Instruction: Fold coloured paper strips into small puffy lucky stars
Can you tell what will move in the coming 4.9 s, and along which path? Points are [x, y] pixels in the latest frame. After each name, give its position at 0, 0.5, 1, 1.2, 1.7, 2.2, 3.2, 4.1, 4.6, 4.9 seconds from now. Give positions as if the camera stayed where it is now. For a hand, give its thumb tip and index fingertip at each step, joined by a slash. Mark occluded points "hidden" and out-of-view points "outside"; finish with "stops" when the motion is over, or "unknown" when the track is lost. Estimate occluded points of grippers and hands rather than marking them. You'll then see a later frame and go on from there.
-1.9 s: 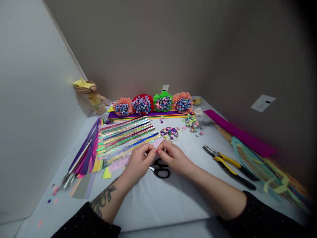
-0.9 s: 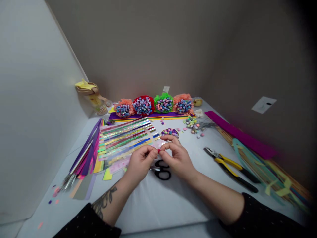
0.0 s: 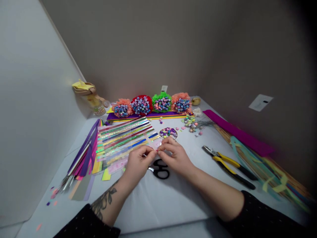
left hand: [155, 151]/[155, 156] [155, 151]/[156, 154] [158, 154]/[157, 160] [156, 154]/[156, 160] [154, 152]/[159, 149] [153, 151]/[157, 150] [156, 151]/[156, 154] [158, 155]/[157, 157] stops
right hand: [160, 151]/[158, 154] [159, 150]/[161, 154] [162, 156]/[162, 159] [160, 154]/[161, 158] [157, 151]/[158, 156] [156, 151]/[157, 155] [159, 150]/[160, 152] [161, 153]/[162, 155] stops

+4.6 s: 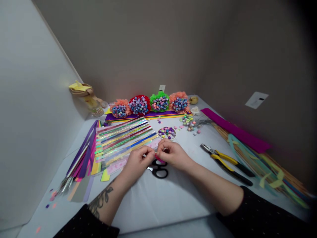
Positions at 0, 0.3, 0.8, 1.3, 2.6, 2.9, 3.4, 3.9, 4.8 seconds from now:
shiny red folded paper strip: [157, 156] [156, 155] [155, 151] stops
left hand: [154, 153]/[155, 159] [153, 151]/[154, 157] [152, 151]/[157, 150] [151, 151]/[155, 151] [153, 153]/[154, 154] [154, 152]/[154, 155] [155, 150]/[154, 154] stops

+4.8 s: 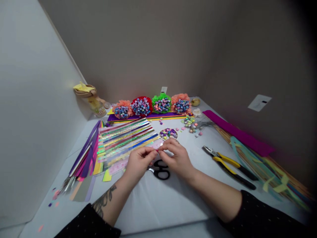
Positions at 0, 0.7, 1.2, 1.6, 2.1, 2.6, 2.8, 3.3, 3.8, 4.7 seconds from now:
right hand: [162, 151]/[159, 153] [159, 151]/[161, 153] [158, 152]/[159, 153] [159, 152]/[161, 155] [162, 156]/[163, 158] [156, 153]/[159, 156] stops

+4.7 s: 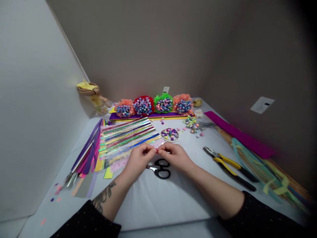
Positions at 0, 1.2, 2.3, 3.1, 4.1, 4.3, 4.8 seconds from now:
shiny red folded paper strip: [157, 151] [137, 139] [138, 139] [133, 137] [159, 156] [159, 153] [159, 152]
black-handled scissors: [158, 170] [159, 160] [154, 153] [164, 146] [175, 173] stops
left hand: [157, 151]/[157, 154] [134, 139]/[135, 142] [136, 139]/[136, 145] [129, 138]/[131, 141] [158, 153]/[157, 160] stops
right hand: [159, 152]/[159, 155] [164, 167]/[167, 165] [157, 162]/[156, 159] [166, 153]/[161, 151] [158, 159]/[161, 155] [159, 154]/[164, 150] [161, 154]/[162, 156]

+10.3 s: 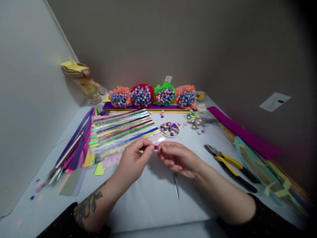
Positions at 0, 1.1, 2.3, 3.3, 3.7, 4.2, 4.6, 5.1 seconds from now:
left hand: [152, 147]/[153, 151] [153, 150]/[157, 151] [155, 148]/[155, 153] [155, 148]/[156, 155] [155, 149]/[158, 150] [155, 150]/[157, 151] [155, 152]/[160, 150] [155, 149]/[158, 147]

